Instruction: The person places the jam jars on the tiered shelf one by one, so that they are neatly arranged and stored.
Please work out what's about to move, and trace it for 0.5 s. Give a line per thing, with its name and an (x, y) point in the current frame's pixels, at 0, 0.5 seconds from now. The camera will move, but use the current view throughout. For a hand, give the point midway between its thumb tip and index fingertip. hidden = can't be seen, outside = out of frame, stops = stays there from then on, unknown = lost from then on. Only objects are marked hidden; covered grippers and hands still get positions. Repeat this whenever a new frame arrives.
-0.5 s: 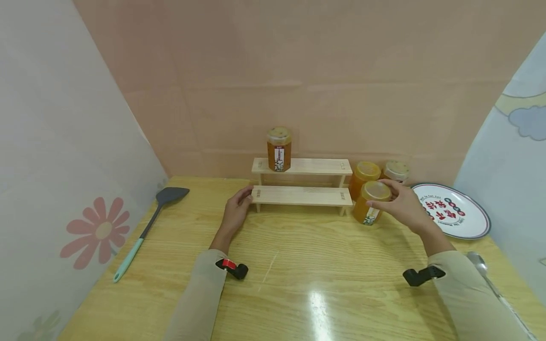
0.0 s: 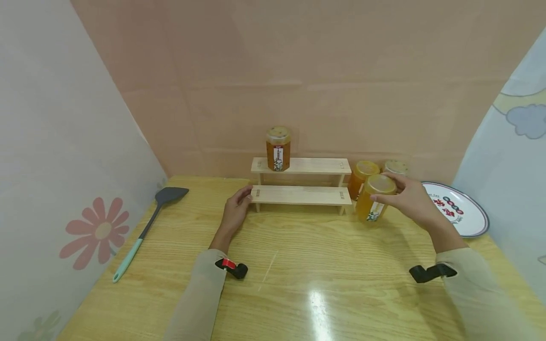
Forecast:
yellow-orange jam jar: (375, 198) (374, 180)
right hand: (384, 185) (381, 164)

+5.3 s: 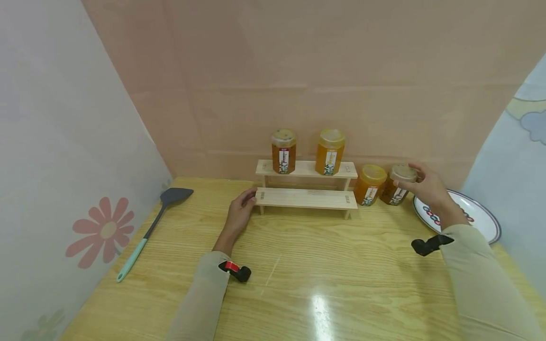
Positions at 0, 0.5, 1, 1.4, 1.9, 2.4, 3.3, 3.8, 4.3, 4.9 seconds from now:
dark amber jam jar: (398, 186) (397, 186) (398, 187) (401, 187) (408, 186) (400, 185) (333, 187) (311, 187) (307, 186) (300, 185)
right hand: (410, 170) (408, 171) (408, 172) (410, 170) (419, 170) (412, 168) (339, 174) (316, 175) (318, 172) (311, 173)

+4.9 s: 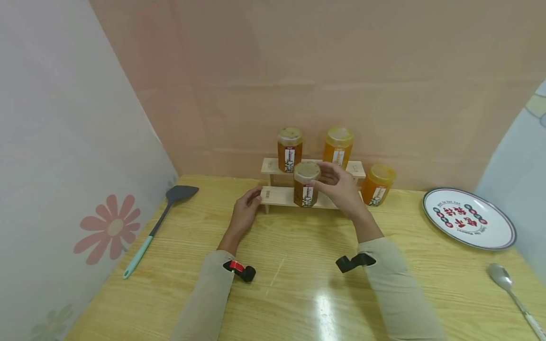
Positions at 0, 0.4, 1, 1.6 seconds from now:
dark amber jam jar: (306, 185) (294, 184) (289, 183) (288, 182)
right hand: (318, 172) (305, 173) (299, 172) (327, 170)

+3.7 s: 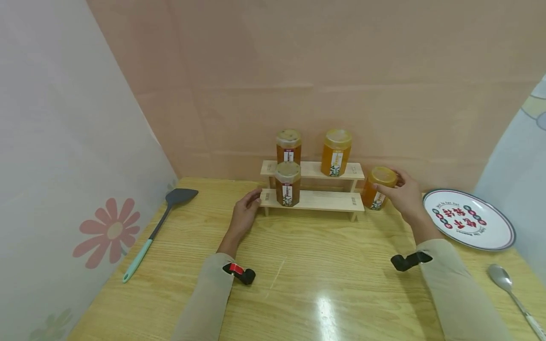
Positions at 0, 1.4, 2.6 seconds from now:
yellow-orange jam jar: (379, 189) (366, 186) (344, 189)
right hand: (389, 175) (375, 173) (359, 179)

